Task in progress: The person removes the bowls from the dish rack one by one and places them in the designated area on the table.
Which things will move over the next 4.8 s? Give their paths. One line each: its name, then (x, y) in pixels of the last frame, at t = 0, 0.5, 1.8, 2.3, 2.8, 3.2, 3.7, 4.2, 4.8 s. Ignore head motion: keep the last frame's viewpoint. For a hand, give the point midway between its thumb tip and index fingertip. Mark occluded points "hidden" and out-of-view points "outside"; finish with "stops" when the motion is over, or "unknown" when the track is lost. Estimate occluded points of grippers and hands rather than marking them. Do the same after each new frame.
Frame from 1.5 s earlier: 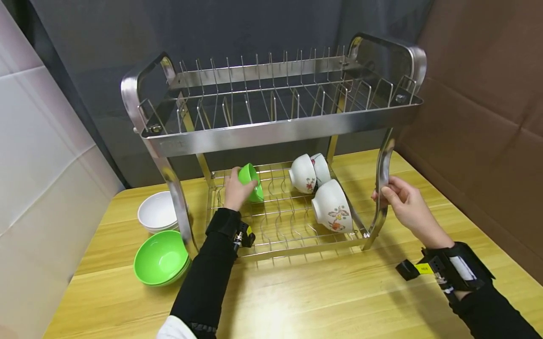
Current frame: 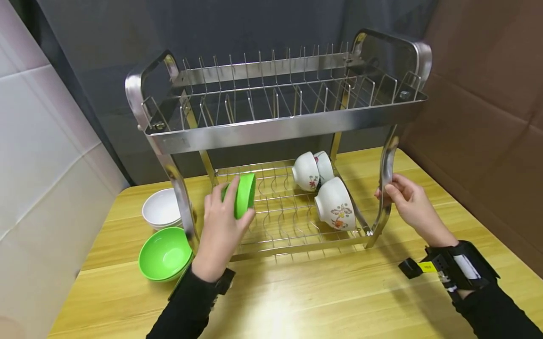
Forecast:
green plastic bowl: (243, 196) (219, 254) (158, 248) (162, 248) stops
left hand: (249, 193) (216, 243) (139, 258) (146, 258) (172, 197) (196, 200) stops
right hand: (389, 183) (388, 184) (389, 183) (388, 184) (388, 184) (388, 185) (392, 177) (356, 185) (343, 200)

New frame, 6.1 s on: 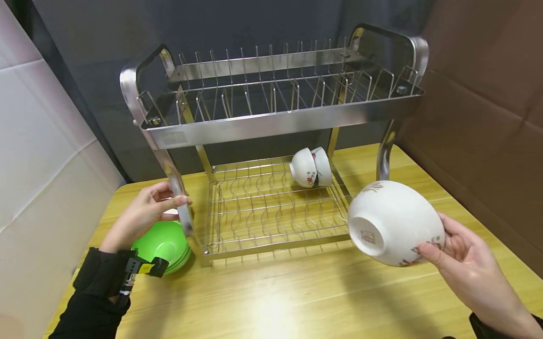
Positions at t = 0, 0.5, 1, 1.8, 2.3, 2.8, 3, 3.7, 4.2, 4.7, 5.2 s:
large white bowl with orange flowers: (395, 223) (455, 232) (400, 197) (377, 183) stops
right hand: (421, 229) (475, 238) (412, 207) (384, 197) (382, 201) (386, 194) (404, 194) (329, 168) (319, 161) (313, 162) (313, 162)

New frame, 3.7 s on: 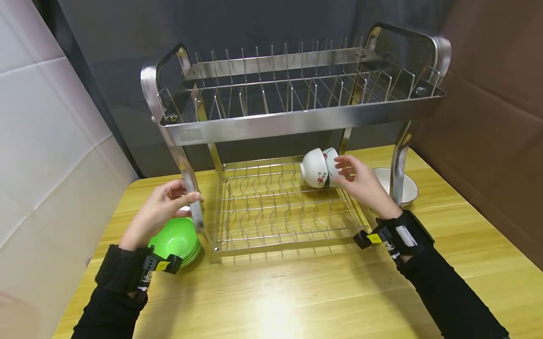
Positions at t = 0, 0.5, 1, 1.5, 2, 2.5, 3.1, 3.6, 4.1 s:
white bowl with red flowers: (314, 169) (313, 168) (312, 167) (312, 168) (310, 164) (312, 170) (358, 204) (433, 244) (446, 217)
right hand: (340, 169) (330, 162) (323, 162) (324, 163) (327, 157) (332, 163) (383, 202) (473, 246) (468, 216)

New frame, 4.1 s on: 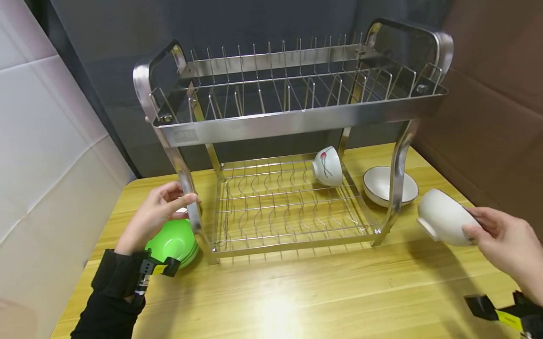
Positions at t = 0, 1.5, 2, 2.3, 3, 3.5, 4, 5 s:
white bowl with red flowers: (447, 218) (390, 183) stops
right hand: (469, 216) (407, 207) (406, 207) (417, 190) (355, 178) (340, 159) (338, 162) (340, 158)

